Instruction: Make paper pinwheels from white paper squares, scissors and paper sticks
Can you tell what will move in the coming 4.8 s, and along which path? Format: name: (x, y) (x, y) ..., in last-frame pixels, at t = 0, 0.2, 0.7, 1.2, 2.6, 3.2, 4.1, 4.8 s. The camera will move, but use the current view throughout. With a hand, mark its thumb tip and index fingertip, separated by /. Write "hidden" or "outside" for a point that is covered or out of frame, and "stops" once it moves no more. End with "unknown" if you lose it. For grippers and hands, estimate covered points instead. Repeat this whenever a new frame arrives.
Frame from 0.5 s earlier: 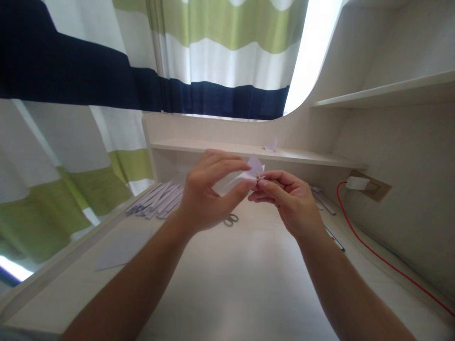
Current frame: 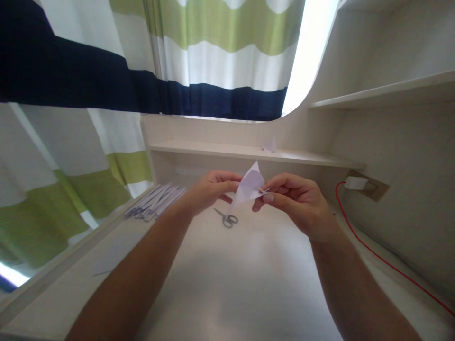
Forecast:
white paper pinwheel head: (248, 188) (250, 189) (255, 184) (260, 182) (259, 177) (259, 178) (262, 178) (264, 177)
left hand: (245, 186)/(249, 188) (243, 182)/(251, 183) (245, 175)/(251, 175) (250, 175)/(253, 175) (259, 185)/(258, 177) (265, 186)/(260, 179) (258, 184)/(258, 178) (259, 179)/(258, 178)
right hand: (262, 200)/(263, 193) (263, 199)/(265, 194) (262, 191)/(266, 188) (266, 188)/(268, 181) (270, 194)/(274, 197) (267, 195)/(267, 189) (269, 189)/(269, 187) (274, 186)/(276, 186)

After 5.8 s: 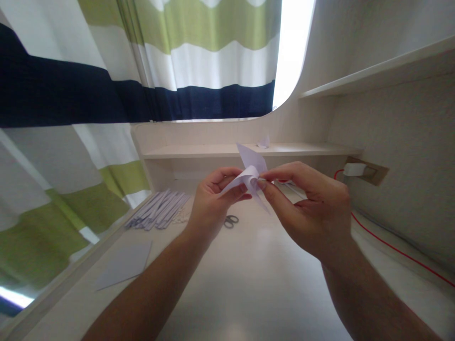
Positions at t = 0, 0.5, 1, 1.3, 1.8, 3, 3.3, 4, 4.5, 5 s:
left hand: (251, 183)/(245, 175) (250, 180)/(240, 173) (245, 180)/(240, 173) (243, 180)/(239, 174) (242, 180)/(239, 171) (250, 184)/(248, 174) (246, 181)/(246, 175) (243, 182)/(244, 179) (242, 181)/(240, 177) (240, 176)/(245, 181)
right hand: (264, 183)/(261, 183) (263, 184)/(263, 185) (263, 182)/(263, 180) (262, 179)/(262, 177) (258, 182)/(259, 178) (253, 182)/(255, 187) (254, 181)/(256, 187) (257, 185)/(258, 195) (261, 195)/(262, 201) (264, 192)/(266, 203)

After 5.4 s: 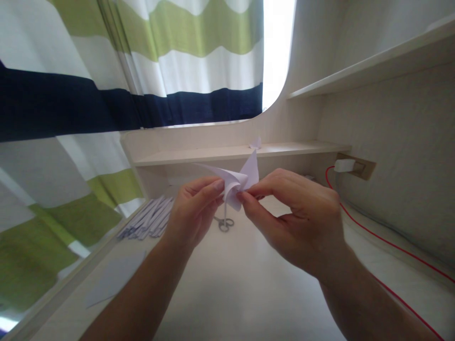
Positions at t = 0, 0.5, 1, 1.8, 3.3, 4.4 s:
left hand: (226, 182)/(231, 186) (225, 181)/(232, 186) (228, 187)/(227, 182) (229, 189)/(228, 186) (232, 187)/(236, 183) (234, 192)/(241, 189)
right hand: (244, 196)/(248, 207) (244, 196)/(247, 206) (245, 195)/(246, 199) (241, 193)/(238, 196) (240, 183)/(243, 197) (240, 191)/(241, 202)

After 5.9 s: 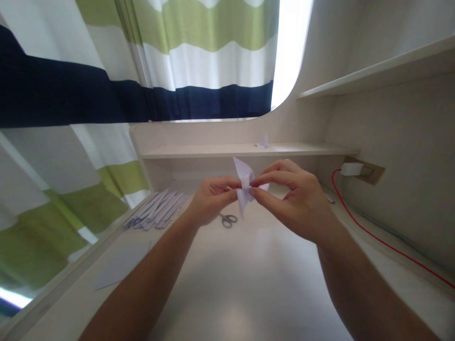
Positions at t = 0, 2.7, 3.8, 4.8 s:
white paper pinwheel head: (245, 186) (244, 229) (259, 219) (251, 226)
white paper stick: hidden hidden (230, 216) (235, 231)
right hand: (252, 189)/(251, 188) (245, 228)/(242, 228) (260, 221)/(258, 222) (253, 230)/(253, 233)

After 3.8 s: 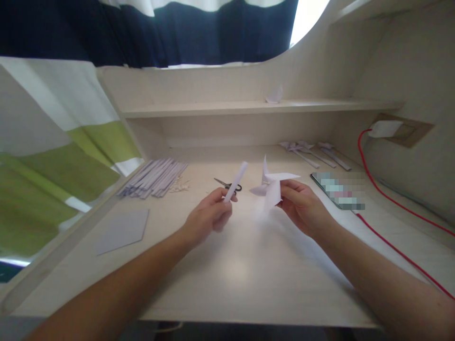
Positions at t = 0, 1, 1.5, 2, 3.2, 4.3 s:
white paper pinwheel head: (271, 185) (262, 193) (262, 194) (262, 197) (256, 213) (256, 217)
white paper stick: (236, 182) (242, 198) (243, 199) (238, 205) (238, 218) (228, 220)
left hand: (233, 200)/(234, 202) (240, 203)/(239, 207) (240, 205)/(240, 209) (236, 211)/(244, 199) (239, 220)/(244, 213) (241, 221)/(247, 219)
right hand: (273, 187)/(270, 188) (264, 197)/(263, 201) (263, 198)/(262, 203) (264, 200)/(262, 207) (261, 219)/(265, 225) (262, 221)/(262, 226)

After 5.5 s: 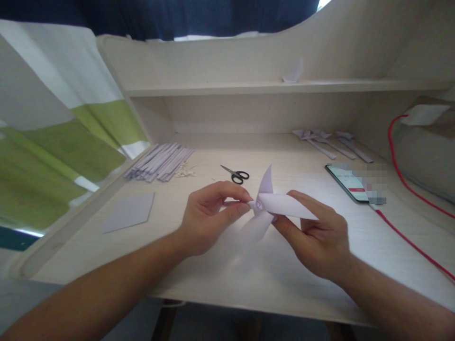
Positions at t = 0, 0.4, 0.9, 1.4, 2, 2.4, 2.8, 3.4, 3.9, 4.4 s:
white paper pinwheel head: (267, 205) (264, 208) (262, 210) (263, 209) (262, 207) (268, 194) (273, 186) (265, 197) (267, 196) (231, 153)
white paper stick: (242, 203) (236, 204) (231, 205) (235, 206) (236, 205) (250, 193) (252, 191) (248, 198) (252, 194) (237, 195)
left hand: (251, 205)/(251, 204) (251, 208)/(250, 204) (252, 210)/(252, 204) (252, 210)/(253, 205) (253, 209)/(252, 208) (243, 194)/(241, 184) (243, 188)/(245, 188) (249, 198)/(251, 198) (250, 197)/(252, 198) (232, 172)/(236, 175)
right hand: (272, 212)/(279, 222) (268, 215)/(265, 220) (271, 214)/(266, 221) (271, 214)/(268, 220) (267, 212)/(268, 222) (273, 198)/(274, 206) (279, 187)/(279, 193) (271, 199)/(271, 205) (275, 197)/(274, 205) (243, 223)/(240, 213)

